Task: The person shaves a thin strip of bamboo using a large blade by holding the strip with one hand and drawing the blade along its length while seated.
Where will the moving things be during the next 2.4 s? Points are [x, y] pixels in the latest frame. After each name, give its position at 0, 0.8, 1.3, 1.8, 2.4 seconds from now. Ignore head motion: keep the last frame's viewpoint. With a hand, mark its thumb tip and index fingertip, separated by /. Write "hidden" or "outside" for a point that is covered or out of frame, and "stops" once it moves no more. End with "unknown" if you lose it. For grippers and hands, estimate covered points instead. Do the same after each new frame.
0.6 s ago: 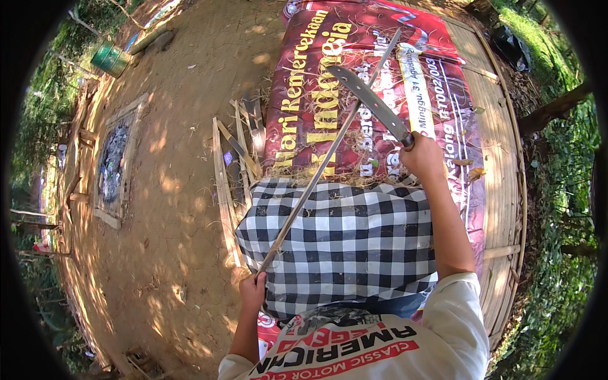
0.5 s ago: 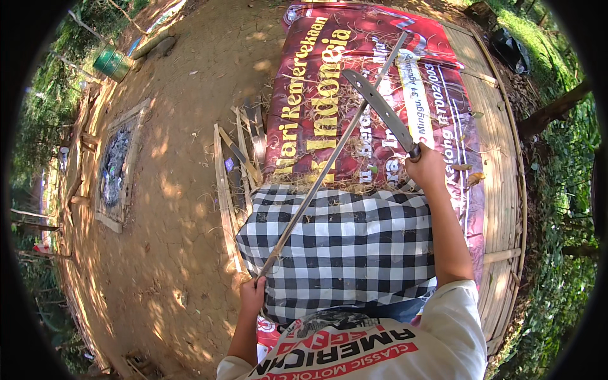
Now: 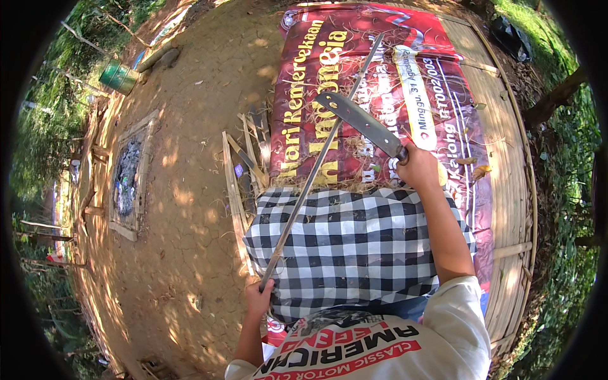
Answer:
large machete blade with wooden handle: [364, 123] [332, 143] [375, 135] [397, 135] [398, 172]
long thin bamboo strip: [321, 158] [239, 136] [243, 117] [311, 119] [343, 166]
left hand: [271, 281]/[267, 292] [250, 266]/[253, 275] [250, 254]/[253, 251] [268, 273]/[266, 280] [278, 285]/[272, 290]
right hand: [404, 161]/[407, 155] [391, 183]/[394, 167] [414, 195]/[420, 181] [405, 226]/[412, 219] [387, 230]/[393, 223]

